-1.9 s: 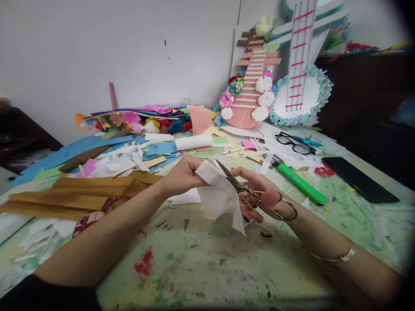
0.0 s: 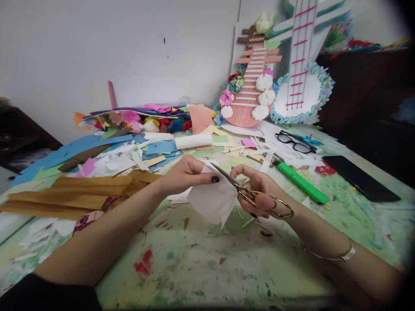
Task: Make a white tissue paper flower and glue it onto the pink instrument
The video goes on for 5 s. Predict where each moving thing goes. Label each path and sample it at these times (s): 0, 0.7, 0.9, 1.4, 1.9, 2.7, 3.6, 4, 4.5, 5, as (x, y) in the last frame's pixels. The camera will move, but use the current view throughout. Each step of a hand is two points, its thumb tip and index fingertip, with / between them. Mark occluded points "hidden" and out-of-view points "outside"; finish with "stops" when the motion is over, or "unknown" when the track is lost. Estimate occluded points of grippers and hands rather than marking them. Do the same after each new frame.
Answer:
gold-handled scissors: (246, 191) (245, 192) (246, 192) (244, 192) (255, 169) (253, 170) (257, 175) stops
white tissue paper sheet: (213, 197) (211, 198) (212, 198) (214, 198) (208, 190) (197, 198) (193, 192) (203, 195) (201, 185) (202, 189)
left hand: (219, 179)/(217, 186) (217, 178)/(217, 185) (218, 178)/(218, 185) (220, 183)/(213, 191) (206, 161)/(206, 174) (205, 187)/(210, 168) (168, 145)/(168, 137) (213, 219)/(214, 203) (201, 213)/(201, 215) (198, 209)/(187, 215)
right hand: (264, 202)/(236, 182) (263, 200)/(234, 183) (260, 199)/(234, 182) (258, 199)/(232, 183) (256, 164)/(246, 161) (256, 173)/(255, 168) (223, 195)/(217, 202) (231, 201)/(225, 204) (230, 195)/(225, 198) (229, 196)/(224, 195)

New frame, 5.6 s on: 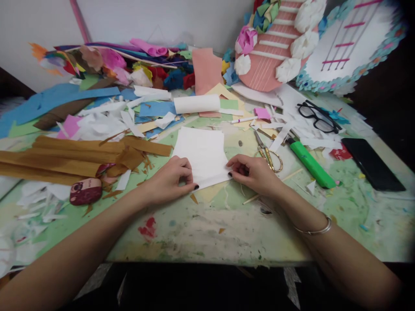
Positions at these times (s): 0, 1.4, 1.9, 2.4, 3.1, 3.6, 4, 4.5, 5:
gold-handled scissors: (266, 152) (266, 152) (266, 152) (266, 152) (262, 150) (263, 150) (260, 154) (267, 148) (280, 165)
white tissue paper sheet: (204, 165) (205, 161) (205, 164) (205, 165) (211, 170) (214, 163) (219, 119) (203, 93) (219, 115)
left hand: (197, 185)/(189, 188) (191, 188)/(208, 184) (172, 197)/(192, 190) (170, 199)/(188, 193) (238, 195)/(231, 176) (227, 160)/(222, 161) (211, 112)/(207, 105) (198, 90)/(187, 82) (213, 106)/(204, 98)
right hand: (233, 174)/(228, 170) (225, 183)/(223, 182) (236, 179)/(233, 184) (241, 180)/(235, 184) (267, 156)/(269, 151) (268, 161)/(273, 144) (271, 164)/(264, 155) (263, 158)/(254, 144) (313, 167)/(248, 174)

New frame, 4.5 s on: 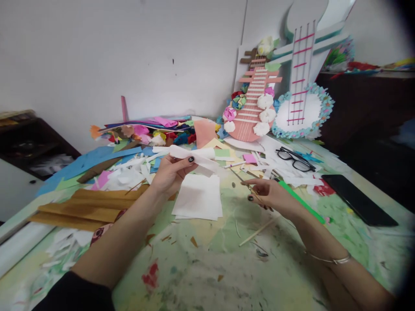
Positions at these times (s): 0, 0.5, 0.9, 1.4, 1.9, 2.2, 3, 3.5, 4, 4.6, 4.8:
gold-handled scissors: (252, 190) (250, 206) (253, 204) (253, 206) (252, 208) (251, 208) (250, 210) (248, 214) (247, 216) stops
white tissue paper sheet: (198, 160) (208, 172) (213, 178) (214, 179) (212, 178) (212, 178) (210, 178) (209, 199) (210, 197) (209, 205) (211, 200)
left hand: (195, 159)/(188, 154) (203, 168)/(198, 162) (212, 177)/(208, 169) (212, 178)/(209, 171) (211, 179)/(207, 171) (211, 178)/(207, 171) (207, 175)/(202, 161) (198, 182)/(199, 178) (199, 183)/(198, 180) (200, 185)/(198, 187) (201, 189)/(205, 189)
right hand: (248, 199)/(242, 186) (264, 208)/(231, 214) (267, 211)/(229, 205) (259, 216)/(231, 206) (263, 215)/(231, 209) (263, 216)/(230, 208) (255, 221)/(230, 211) (251, 226)/(229, 216) (261, 228)/(227, 218) (260, 227)/(224, 222) (261, 230)/(225, 222)

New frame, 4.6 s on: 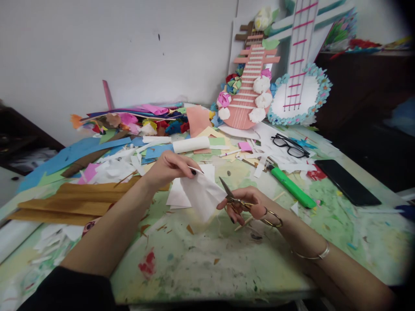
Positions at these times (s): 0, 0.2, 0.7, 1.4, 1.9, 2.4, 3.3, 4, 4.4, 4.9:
left hand: (193, 174)/(191, 176) (195, 178)/(198, 177) (204, 186)/(200, 169) (206, 189)/(209, 177) (205, 188)/(208, 177) (198, 180)/(200, 164) (201, 182)/(203, 168) (198, 181)/(202, 168) (196, 178)/(199, 165) (196, 175)/(196, 164)
right hand: (255, 213)/(219, 210) (256, 215)/(220, 209) (256, 220)/(222, 210) (255, 225)/(224, 211) (245, 221)/(224, 210) (242, 216)/(224, 208) (259, 219)/(220, 213) (253, 217)/(222, 214) (244, 215)/(220, 212) (255, 218)/(221, 212)

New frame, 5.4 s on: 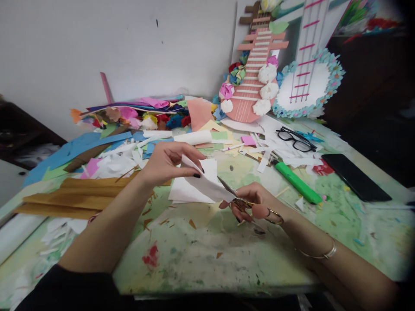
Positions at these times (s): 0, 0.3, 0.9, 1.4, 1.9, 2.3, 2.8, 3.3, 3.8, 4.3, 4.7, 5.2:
white tissue paper sheet: (207, 184) (208, 181) (210, 185) (210, 185) (210, 184) (210, 186) (209, 187) (210, 190) (212, 192) (212, 191) (212, 191) (213, 195)
left hand: (202, 173)/(202, 161) (200, 173)/(202, 159) (202, 178)/(206, 163) (202, 176)/(205, 162) (202, 176)/(204, 161) (202, 175)/(204, 162) (202, 175)/(204, 162) (204, 179)/(208, 165) (208, 182)/(213, 168) (206, 181)/(210, 166) (207, 181)/(210, 166) (210, 186)/(216, 172)
right hand: (261, 215)/(222, 210) (261, 217)/(237, 194) (258, 218)/(221, 185) (260, 212)/(228, 188) (254, 215)/(232, 191) (237, 214)/(232, 191) (249, 217)/(231, 194) (254, 215)/(223, 192) (253, 213)/(222, 190) (242, 216)/(224, 192) (248, 213)/(231, 200) (251, 211)/(226, 200)

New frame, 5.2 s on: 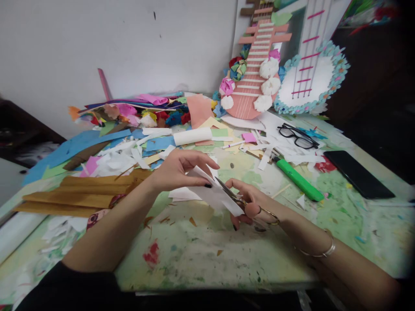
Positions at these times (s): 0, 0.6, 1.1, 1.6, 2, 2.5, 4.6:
gold-handled scissors: (242, 203) (242, 200) (239, 198) (240, 201) (239, 200) (238, 200) (243, 179)
left hand: (210, 183)/(217, 170) (213, 187)/(219, 171) (213, 187)/(218, 170) (219, 192)/(224, 175) stops
right hand: (252, 210)/(227, 197) (247, 208)/(227, 193) (246, 206)/(228, 193) (245, 207)/(232, 198) (247, 206)/(233, 197) (243, 205)/(232, 199) (233, 185)/(235, 180)

